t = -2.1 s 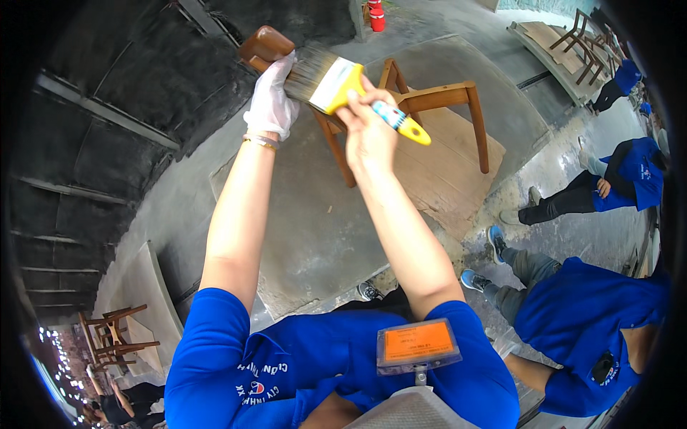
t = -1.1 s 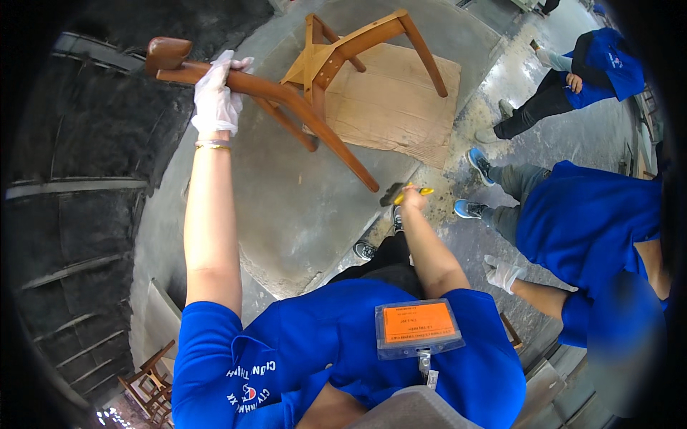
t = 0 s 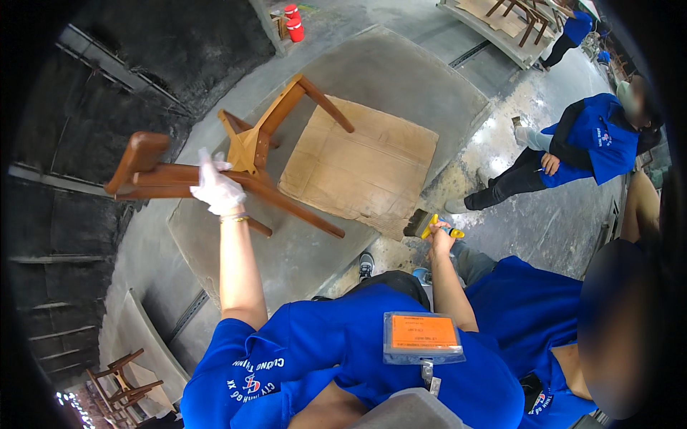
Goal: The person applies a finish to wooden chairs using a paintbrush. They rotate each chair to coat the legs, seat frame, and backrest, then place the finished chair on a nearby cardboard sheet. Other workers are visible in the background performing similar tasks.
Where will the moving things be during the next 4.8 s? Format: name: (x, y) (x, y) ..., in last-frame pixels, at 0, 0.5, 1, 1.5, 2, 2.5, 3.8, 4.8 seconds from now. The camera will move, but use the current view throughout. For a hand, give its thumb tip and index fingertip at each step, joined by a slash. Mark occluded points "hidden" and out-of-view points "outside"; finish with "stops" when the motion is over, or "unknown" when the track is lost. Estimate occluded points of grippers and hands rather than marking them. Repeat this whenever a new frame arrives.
yellow-handled paintbrush: (430, 226) (427, 222) (329, 159) (248, 187) (421, 133) (400, 138) (323, 151) (319, 152)
wooden chair frame: (247, 156) (291, 151) (299, 136) stops
left hand: (204, 153)/(217, 163) (320, 126)/(323, 132) (304, 216)/(294, 212) (260, 323)/(259, 323) (260, 304)/(258, 302) (259, 307)/(257, 307) (272, 301)/(271, 303) (248, 313)/(247, 313)
right hand: (429, 225)/(438, 225) (424, 222)/(432, 223) (323, 182)/(315, 188) (250, 205)/(248, 216) (430, 152)/(436, 165) (399, 151)/(407, 156) (333, 164)/(342, 164) (326, 160)/(333, 163)

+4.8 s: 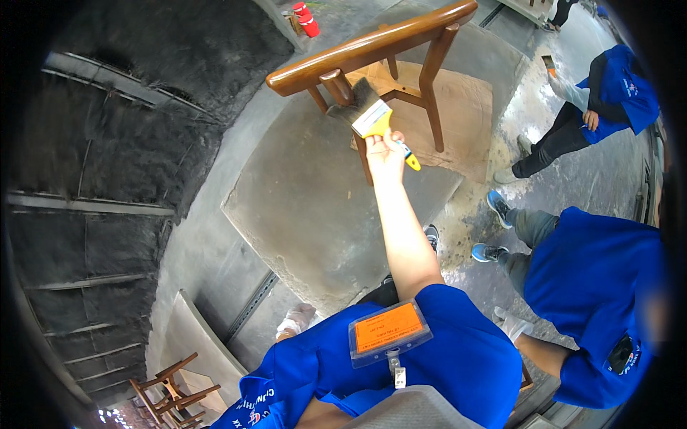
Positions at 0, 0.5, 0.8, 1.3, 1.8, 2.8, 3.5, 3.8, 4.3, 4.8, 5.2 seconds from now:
yellow-handled paintbrush: (378, 123) (447, 195) (484, 222) (490, 166) (436, 105) (432, 99) (425, 99) (368, 23) (435, 137) (354, 171) (316, 124)
wooden chair frame: (376, 80) (376, 80) (376, 80) (374, 86) (338, 95) (331, 82) (335, 77) (339, 77) (336, 74) (333, 77) (329, 80)
left hand: (313, 308)/(311, 309) (329, 276)/(322, 271) (356, 127)/(337, 122) (348, 95)/(344, 100) (289, 94)/(290, 97) (302, 93)/(303, 99) (308, 87)/(305, 95) (309, 87)/(304, 95) (280, 68)/(293, 76) (278, 46)/(282, 56) (230, 50)/(269, 52)
right hand: (387, 131)/(395, 133) (450, 192)/(455, 190) (487, 220)/(492, 217) (491, 168)/(497, 166) (442, 109)/(449, 107) (435, 92)/(440, 91) (433, 104)/(435, 104) (381, 35)/(368, 32) (450, 139)/(451, 142) (365, 185)/(356, 188) (340, 130)/(338, 132)

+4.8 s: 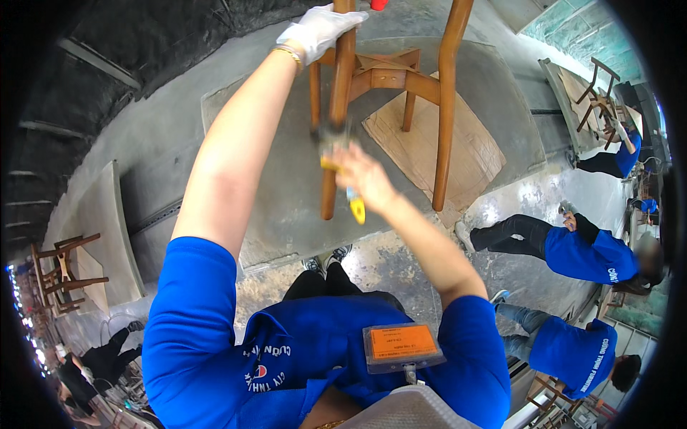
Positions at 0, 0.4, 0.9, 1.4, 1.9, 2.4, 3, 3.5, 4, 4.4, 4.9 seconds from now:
yellow-handled paintbrush: (338, 163) (340, 104) outside (330, 232) (336, 191) (399, 131) (467, 124) (457, 162) (475, 242) (472, 292) (511, 241)
wooden chair frame: (381, 71) (377, 71) (379, 78) (380, 74) (390, 76) (393, 79) (385, 74) (382, 83) (393, 83) (398, 83) (425, 79)
left hand: (367, 14)/(360, 22) outside/(352, 11) outside/(349, 23) (363, 42)/(354, 51) (371, 49)/(363, 64) (369, 52)/(369, 60) (364, 58)/(357, 63) (354, 71)/(349, 79) (375, 78)/(375, 87) (383, 72)/(379, 80) (473, 97)/(465, 101)
right hand: (339, 181)/(331, 179) (355, 123)/(353, 125) (378, 18)/(375, 20) (333, 247)/(336, 247) (338, 209)/(334, 209) (404, 138)/(410, 142) (463, 139)/(470, 149) (463, 153)/(467, 159) (483, 235)/(485, 239) (484, 286)/(478, 292) (511, 240)/(515, 240)

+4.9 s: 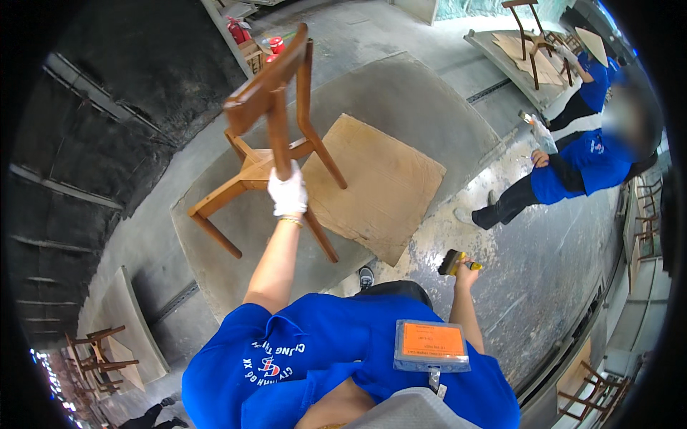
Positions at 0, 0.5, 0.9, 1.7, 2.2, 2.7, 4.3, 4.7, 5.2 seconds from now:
yellow-handled paintbrush: (458, 263) (437, 221) (414, 170) (371, 182) (382, 203) (440, 91) (288, 213) (248, 288) (245, 337)
wooden chair frame: (266, 163) (292, 155) (301, 158) stops
left hand: (295, 161)/(292, 169) (338, 149)/(331, 153) (348, 164)/(337, 159) (253, 337)/(250, 336) (252, 303)/(252, 300) (262, 326)/(261, 328) (278, 385)/(281, 384) (308, 418)/(308, 416) (323, 416)/(327, 413)
right hand: (457, 262)/(463, 260) (438, 224)/(446, 226) (423, 175)/(433, 178) (380, 181)/(387, 185) (386, 194)/(392, 199) (445, 97)/(456, 107) (303, 208)/(294, 202) (249, 279)/(245, 276) (233, 328)/(235, 333)

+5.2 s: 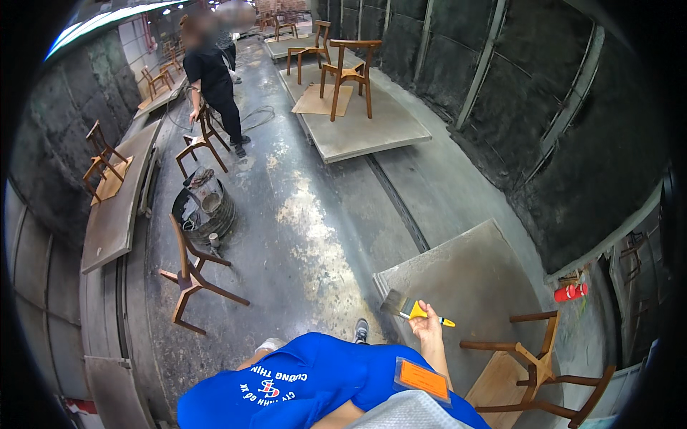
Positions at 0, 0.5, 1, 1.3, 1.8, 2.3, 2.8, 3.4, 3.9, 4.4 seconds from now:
yellow-handled paintbrush: (415, 311) (427, 318) (395, 273) (386, 243) (364, 220) (369, 206) (371, 184) (322, 206) (338, 192) (361, 66)
wooden chair frame: (348, 74) (348, 74) (348, 74) (348, 74) (348, 74) (348, 74) (348, 74) (351, 78) (355, 79) (357, 89)
left hand: (285, 344)/(283, 345) (284, 316)/(281, 318) (278, 296)/(276, 302) (264, 283)/(263, 289) (247, 231)/(244, 234) (274, 177)/(269, 182) (327, 110)/(319, 110) (346, 93)/(345, 94) (336, 96)/(338, 95) (335, 103)/(335, 102)
right hand: (427, 303)/(420, 301) (419, 327)/(426, 328) (387, 283)/(394, 283) (375, 252)/(382, 254) (354, 223)/(357, 224) (359, 209)/(363, 213) (366, 179)/(370, 185) (319, 203)/(319, 204) (338, 190)/(338, 193) (357, 67)/(360, 67)

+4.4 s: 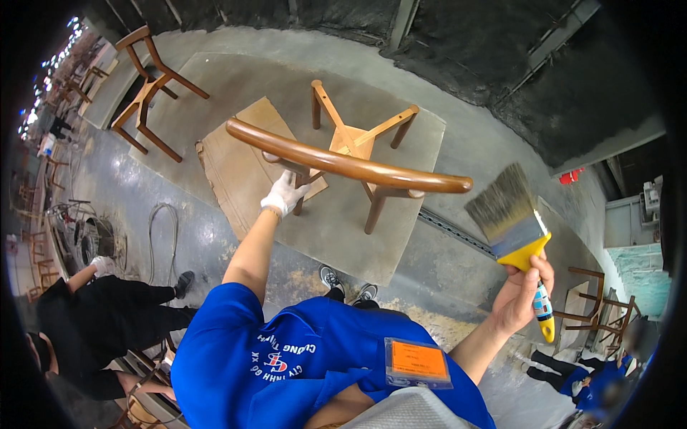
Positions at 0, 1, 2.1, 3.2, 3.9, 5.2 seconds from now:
yellow-handled paintbrush: (523, 249) (467, 242) (246, 194) (415, 221) (423, 228) (338, 203)
wooden chair frame: (350, 148) (361, 166) stops
left hand: (307, 188)/(294, 176) (261, 285)/(255, 276) (233, 249)/(230, 245) (229, 239)/(227, 229) (247, 256)/(244, 247) (218, 242)/(218, 236)
right hand: (521, 266)/(522, 254) (437, 242)/(436, 233) (250, 204)/(240, 205) (423, 232)/(427, 234) (418, 229)/(424, 232) (334, 213)/(339, 222)

